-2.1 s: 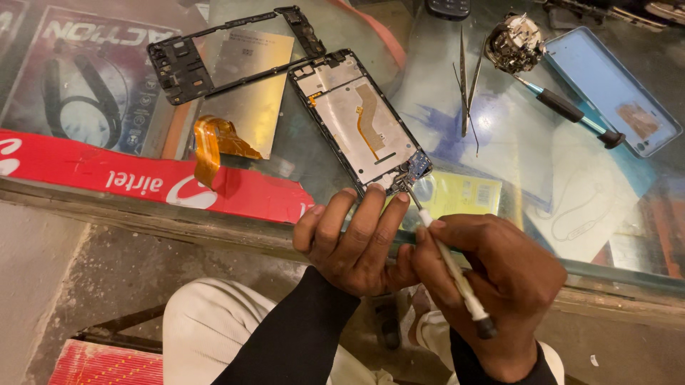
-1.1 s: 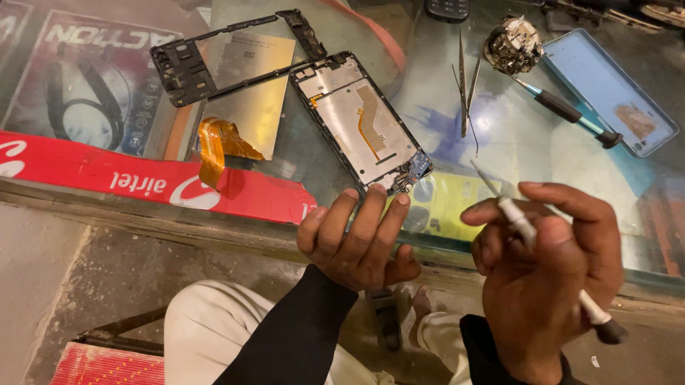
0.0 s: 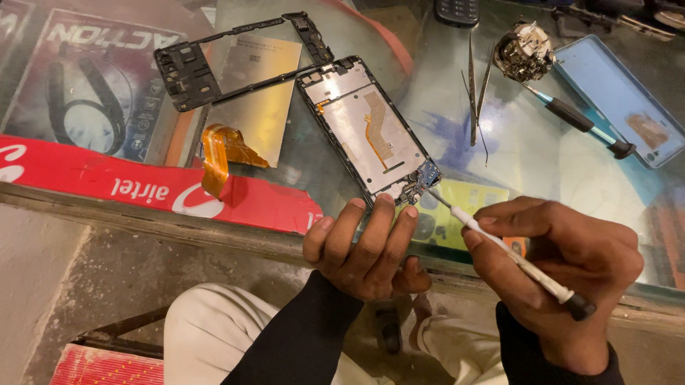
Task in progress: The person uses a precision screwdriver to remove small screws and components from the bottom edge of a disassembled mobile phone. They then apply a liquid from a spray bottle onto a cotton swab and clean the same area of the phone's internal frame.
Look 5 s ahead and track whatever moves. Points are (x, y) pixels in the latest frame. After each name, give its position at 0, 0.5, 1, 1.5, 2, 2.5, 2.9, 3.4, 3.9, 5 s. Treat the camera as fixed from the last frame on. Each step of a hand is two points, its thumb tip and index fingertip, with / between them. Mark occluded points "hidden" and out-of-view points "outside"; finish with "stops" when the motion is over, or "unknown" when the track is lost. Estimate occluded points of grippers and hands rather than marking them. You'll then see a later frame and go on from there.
white precision screwdriver: (505, 250) (587, 190) (542, 167) stops
black and teal screwdriver: (577, 119) (577, 119) (577, 119) (586, 139) (599, 134) (573, 144) (574, 147) (570, 147) stops
light blue phone back cover: (619, 99) (619, 99) (619, 99) (611, 121) (598, 117) stops
right hand: (480, 227)/(494, 223) (558, 183)/(578, 170) (595, 168)/(619, 135) (613, 163)/(616, 151) (615, 166)/(620, 154) (598, 165)/(603, 161) (596, 167)/(604, 168) (591, 167)/(600, 166) (602, 168)/(624, 160) unknown

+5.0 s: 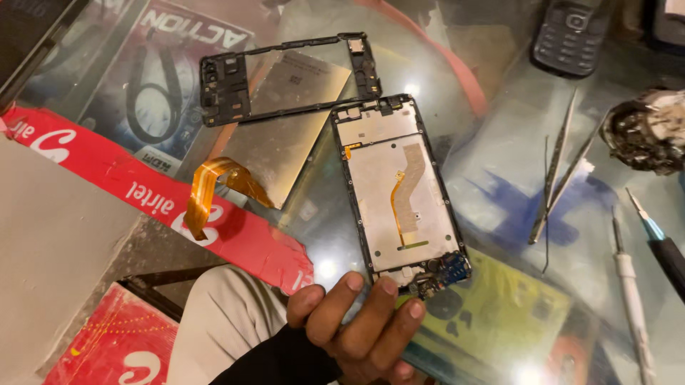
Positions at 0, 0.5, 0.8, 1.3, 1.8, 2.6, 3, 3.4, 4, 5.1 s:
white spray pump with dip tube: hidden hidden hidden outside outside outside (469, 327) (469, 303) stops
left hand: (403, 366)/(414, 300) (407, 350)/(421, 285) (394, 365)/(412, 297) outside/(344, 345) outside outside outside outside outside outside

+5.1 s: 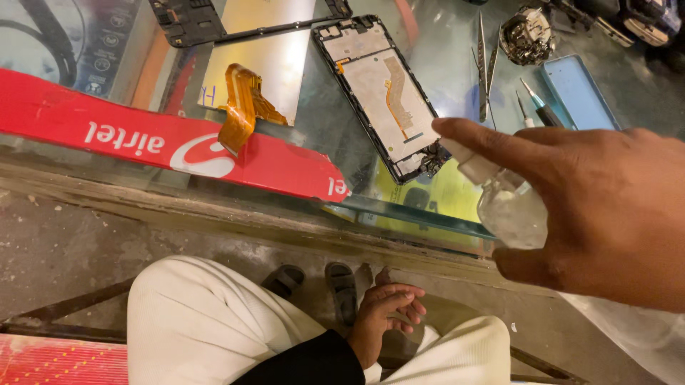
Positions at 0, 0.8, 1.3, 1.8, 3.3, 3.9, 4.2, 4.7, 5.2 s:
clear plastic spray bottle: (578, 267) (596, 255) (475, 370) hidden (414, 332) (405, 331) stops
white spray pump with dip tube: (472, 159) (496, 145) (521, 350) hidden (382, 296) (186, 201) (145, 214) (144, 231) (159, 246)
left hand: (406, 293)/(420, 295) (405, 289)/(419, 294) (412, 291)/(420, 283) outside (433, 331)/(347, 233) (224, 180)/(157, 164) (176, 200)/(112, 185) (185, 224)/(112, 203) (216, 240)/(133, 217)
right hand: (509, 258)/(452, 129) (507, 248)/(473, 99) (473, 337)/(576, 305) (401, 358)/(425, 315) (374, 349)/(422, 290) (372, 348)/(411, 294) stops

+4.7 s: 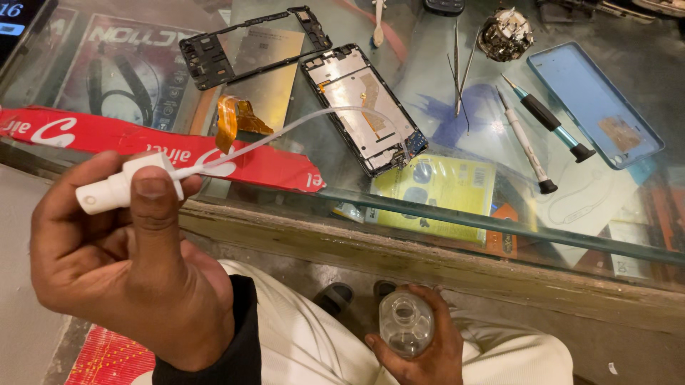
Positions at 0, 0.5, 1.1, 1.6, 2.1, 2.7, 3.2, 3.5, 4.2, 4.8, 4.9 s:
white spray pump with dip tube: (134, 184) (137, 189) (133, 203) (148, 212) (161, 216) (148, 218) (154, 229) (147, 245) (177, 250) (137, 291) (181, 264)
left hand: (150, 177)/(122, 171) (163, 184)/(130, 177) (161, 205)/(115, 191) (175, 209)/(129, 202) (192, 208)/(145, 204) (186, 221)/(127, 207) (193, 223)/(134, 214) (196, 239)/(126, 230) (176, 268)/(103, 269) (189, 274)/(113, 271) (191, 273)/(116, 269)

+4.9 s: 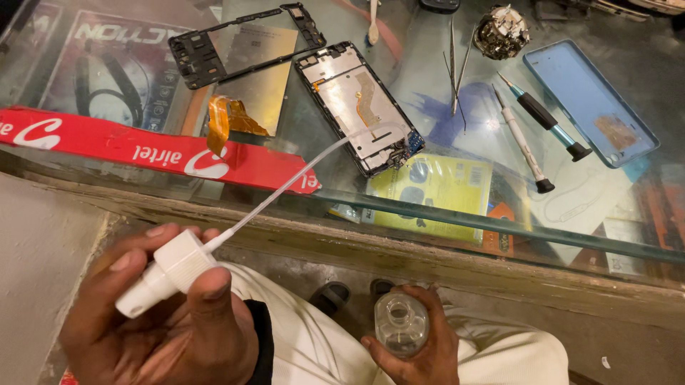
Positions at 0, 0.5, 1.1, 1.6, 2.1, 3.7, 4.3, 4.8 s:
clear plastic spray bottle: (401, 324) (400, 324) (417, 330) (424, 341) outside (385, 383) outside hidden
white spray pump with dip tube: (171, 272) (142, 290) (179, 371) (234, 373) (376, 383) (370, 371) hidden hidden
left hand: (181, 282)/(102, 279) (177, 294)/(93, 290) (226, 340)/(169, 328) (281, 369)/(238, 333) outside/(381, 353) (352, 383)/(370, 336) (390, 208)/(369, 154) (387, 211)/(365, 158)
right hand: (368, 339)/(406, 290) (368, 341)/(406, 291) (379, 348)/(426, 296) (382, 359)/(430, 303) outside/(394, 322) (415, 378)/(416, 335) (627, 195)/(684, 163) outside

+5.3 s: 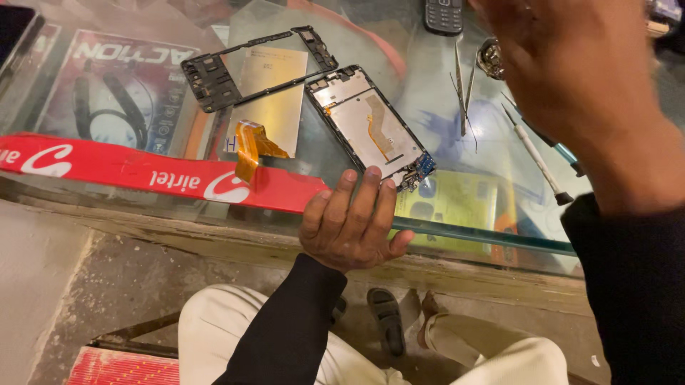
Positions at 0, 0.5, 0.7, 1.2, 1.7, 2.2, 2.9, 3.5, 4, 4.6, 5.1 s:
white toothbrush: (419, 114) (469, 222) (457, 224) (482, 197) (463, 200) (456, 202) (455, 205) (460, 198) (464, 205) (463, 211) (457, 208)
left hand: (409, 230)/(388, 180) (411, 229)/(389, 177) (411, 230)/(389, 175) (411, 230)/(406, 182) (410, 226)/(404, 188) (408, 228)/(405, 188) (408, 227)/(402, 185) (407, 227)/(400, 190) (408, 228)/(401, 190) (407, 226)/(381, 211) (406, 225)/(377, 215)

